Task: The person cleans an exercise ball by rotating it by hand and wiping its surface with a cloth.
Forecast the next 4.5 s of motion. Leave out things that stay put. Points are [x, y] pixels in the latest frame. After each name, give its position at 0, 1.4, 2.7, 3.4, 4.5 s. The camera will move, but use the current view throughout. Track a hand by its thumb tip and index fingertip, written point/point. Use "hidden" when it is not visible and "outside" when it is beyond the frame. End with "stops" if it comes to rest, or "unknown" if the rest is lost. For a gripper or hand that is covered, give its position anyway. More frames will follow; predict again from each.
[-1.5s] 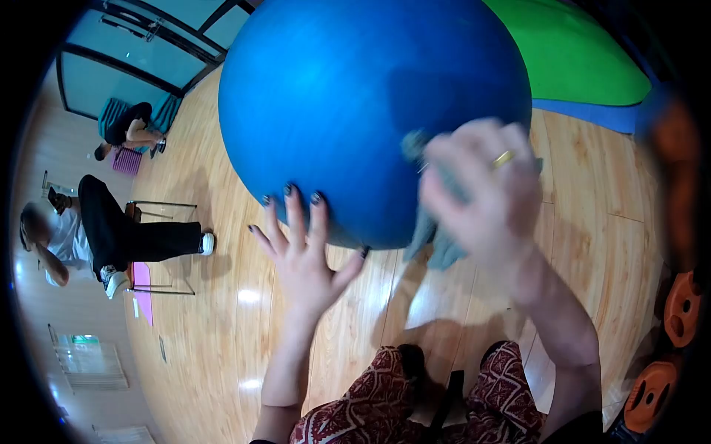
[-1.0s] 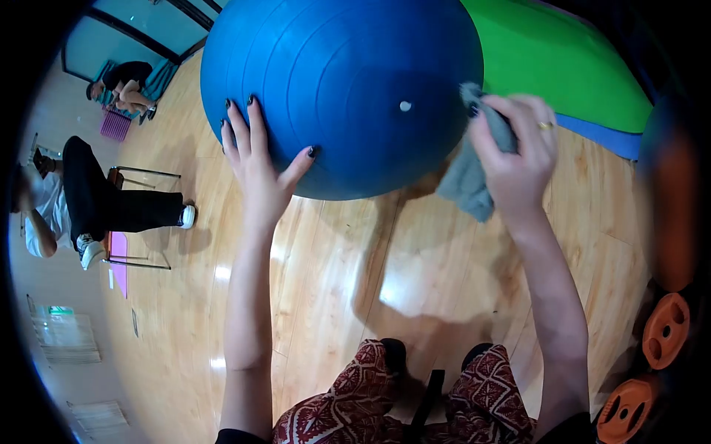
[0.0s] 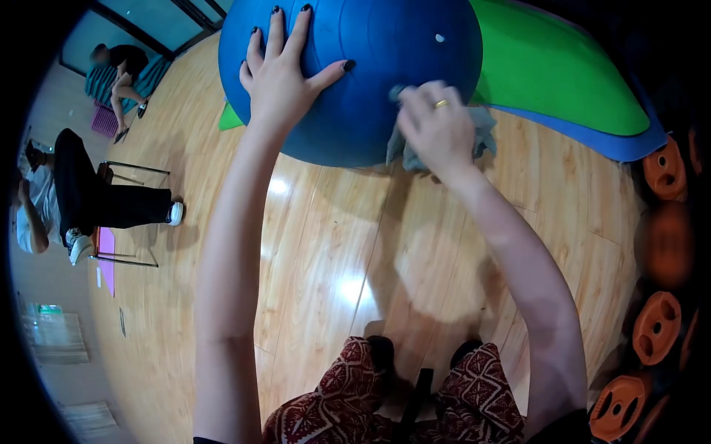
blue exercise ball: [351, 55] [393, 51] [434, 64] [454, 69] [483, 75]
gray-green cleaning cloth: [439, 135] [432, 146] [471, 149] [509, 131] [596, 182]
left hand: [342, 66]/[309, 12] [389, 22]/outside [453, 18]/outside [500, 43]/[483, 3] [421, 112]/[387, 62]
right hand: [407, 104]/[403, 98] [418, 170]/[399, 153] [445, 201]/[468, 157] [497, 145]/[538, 90] [609, 190]/[623, 174]

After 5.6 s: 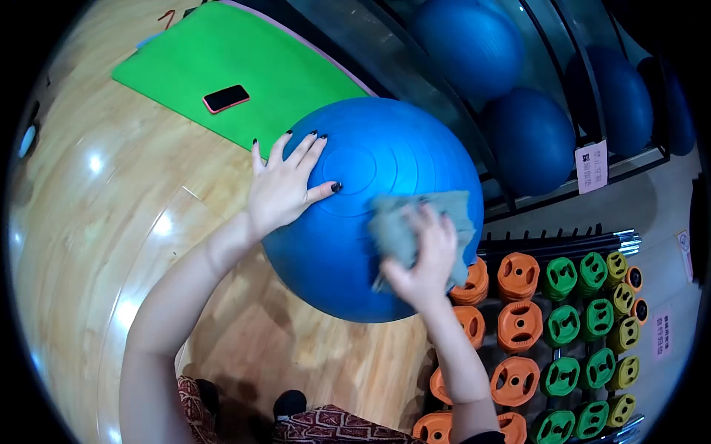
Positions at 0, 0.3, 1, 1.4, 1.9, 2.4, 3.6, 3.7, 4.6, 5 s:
blue exercise ball: [371, 209] [372, 202] [382, 216] [383, 220] [387, 223] [388, 203] [408, 223] [410, 226] [399, 225] [410, 216]
gray-green cleaning cloth: [420, 233] [438, 223] [438, 198] [448, 230] [444, 242] [444, 204] [426, 244] [462, 221] [474, 233] [453, 230]
left hand: [332, 188]/[321, 137] [347, 181]/[330, 135] [408, 334]/[424, 301] [328, 185]/[323, 138] [341, 256]/[339, 188] [344, 288]/[344, 237] [300, 242]/[306, 197] [307, 246]/[315, 204] [287, 144]/[287, 94] [336, 145]/[359, 92]
right hand: [386, 253]/[408, 214] [438, 206]/[457, 186] [423, 183]/[437, 160] [441, 238]/[446, 202] [433, 255]/[440, 217] [427, 201]/[441, 168] [420, 250]/[415, 239] [468, 211]/[473, 187] [488, 226]/[495, 206] [444, 223]/[459, 192]

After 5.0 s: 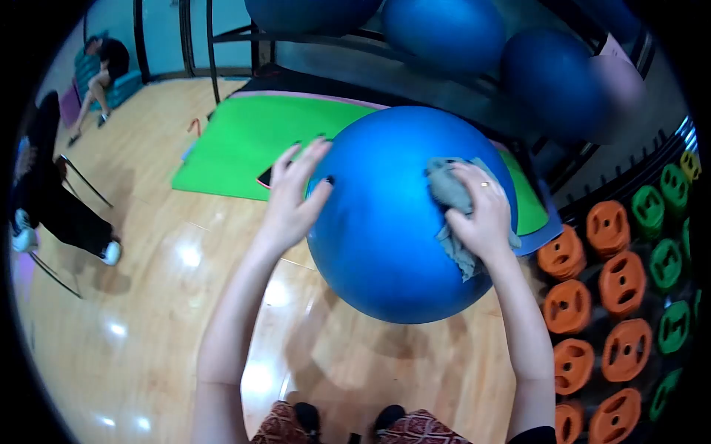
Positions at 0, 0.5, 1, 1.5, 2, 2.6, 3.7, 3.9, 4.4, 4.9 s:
blue exercise ball: [411, 214] [415, 218] [380, 210] [358, 205] [358, 217] [354, 224] [320, 225] [329, 226] [338, 225] [326, 230]
gray-green cleaning cloth: [467, 211] [452, 227] [464, 247] [408, 221] [418, 226] [403, 229] [379, 252] [382, 255] [365, 251] [382, 250]
left hand: [324, 184]/[319, 139] [321, 204]/[325, 172] [217, 200]/[218, 170] [292, 229]/[268, 160] [294, 292]/[253, 219] [281, 310]/[245, 240] [235, 313]/[208, 236] [268, 284]/[232, 207] [287, 300]/[232, 220] [255, 316]/[190, 244]
right hand: [455, 207]/[455, 173] [443, 232]/[442, 195] [472, 243]/[477, 216] [388, 232]/[391, 207] [420, 206]/[417, 185] [430, 191]/[410, 178] [372, 254]/[386, 218] [378, 257]/[393, 223] [340, 298]/[340, 259] [395, 235]/[377, 220]

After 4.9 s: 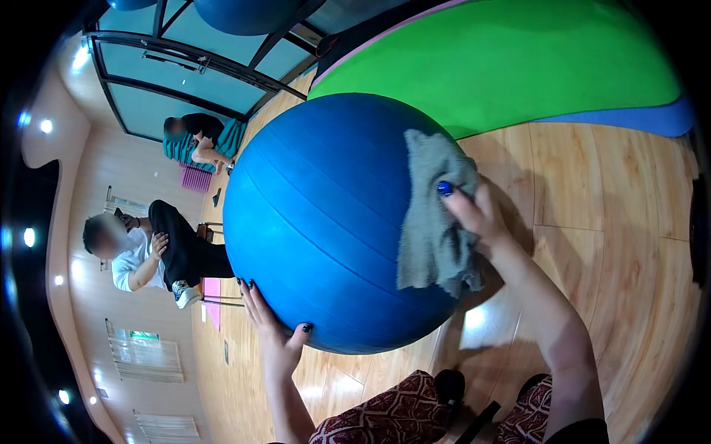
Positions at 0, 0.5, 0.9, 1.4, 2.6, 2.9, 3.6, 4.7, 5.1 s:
blue exercise ball: [352, 222] [363, 221] [359, 219] [344, 220] [350, 239] [358, 231] [336, 236] [342, 211] [348, 204]
gray-green cleaning cloth: [438, 216] [380, 219] [426, 168] [438, 211] [397, 213] [411, 206] [431, 222] [429, 204] [411, 188]
left hand: [315, 322]/[248, 282] [337, 330]/[264, 285] [325, 318]/[258, 275] [273, 299]/[234, 262] [349, 318]/[299, 265] [351, 337]/[316, 282] [252, 300]/[237, 276] [265, 283]/[221, 256] [265, 284]/[221, 255]
right hand: [442, 194]/[428, 171] [310, 270]/[301, 217] [397, 115]/[402, 89] [420, 197]/[427, 171] [367, 217]/[369, 162] [401, 177]/[400, 143] [430, 195]/[433, 171] [429, 197]/[422, 181] [407, 199]/[404, 160]

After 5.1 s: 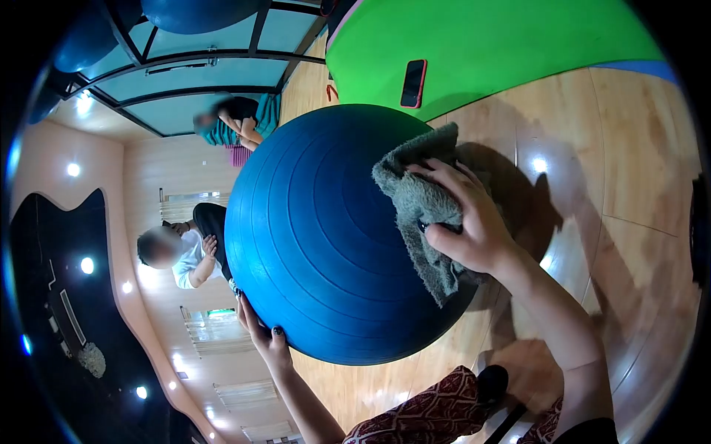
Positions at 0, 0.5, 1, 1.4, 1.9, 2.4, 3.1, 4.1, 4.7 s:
blue exercise ball: [353, 233] [347, 245] [339, 251] [335, 256] [312, 270] [311, 278] [299, 279] [282, 280] [486, 163]
gray-green cleaning cloth: [431, 209] [368, 237] [451, 218] [353, 272] [378, 222] [416, 226] [334, 271] [206, 316] hidden
left hand: [279, 327]/[240, 292] [285, 348]/[249, 315] [282, 335]/[246, 302] [291, 319]/[246, 286] [313, 304]/[252, 257] [335, 313]/[264, 264] [284, 305]/[248, 276] [292, 264]/[288, 238] [385, 182]/[347, 102]
right hand: [426, 226]/[417, 166] [331, 285]/[316, 230] [447, 201]/[439, 186] [327, 350]/[301, 311] [339, 213]/[339, 142] [386, 212]/[390, 160] [319, 297]/[284, 217] [141, 301]/[134, 200] unknown

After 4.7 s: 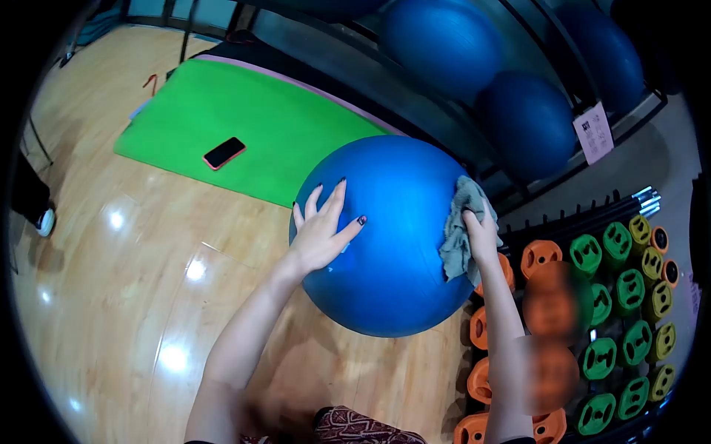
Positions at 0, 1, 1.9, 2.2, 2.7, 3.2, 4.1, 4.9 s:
blue exercise ball: [387, 235] [420, 269] [404, 256] [383, 250] [350, 244] [329, 262] [326, 301] [356, 276]
gray-green cleaning cloth: [464, 228] [461, 265] [482, 254] [467, 244] [471, 245] [418, 248] [384, 241] [438, 210]
left hand: [363, 224]/[339, 181] [398, 301]/[387, 229] [379, 277]/[361, 211] [367, 243]/[343, 172] [288, 242]/[264, 157] [350, 287]/[331, 185] [285, 221]/[297, 206] [348, 261]/[335, 213]
right hand: [468, 211]/[468, 190] [445, 277]/[446, 246] [482, 251]/[492, 228] [469, 238]/[480, 217] [474, 234]/[471, 213] [408, 248]/[418, 205] [371, 266]/[351, 226] [431, 206]/[430, 182]

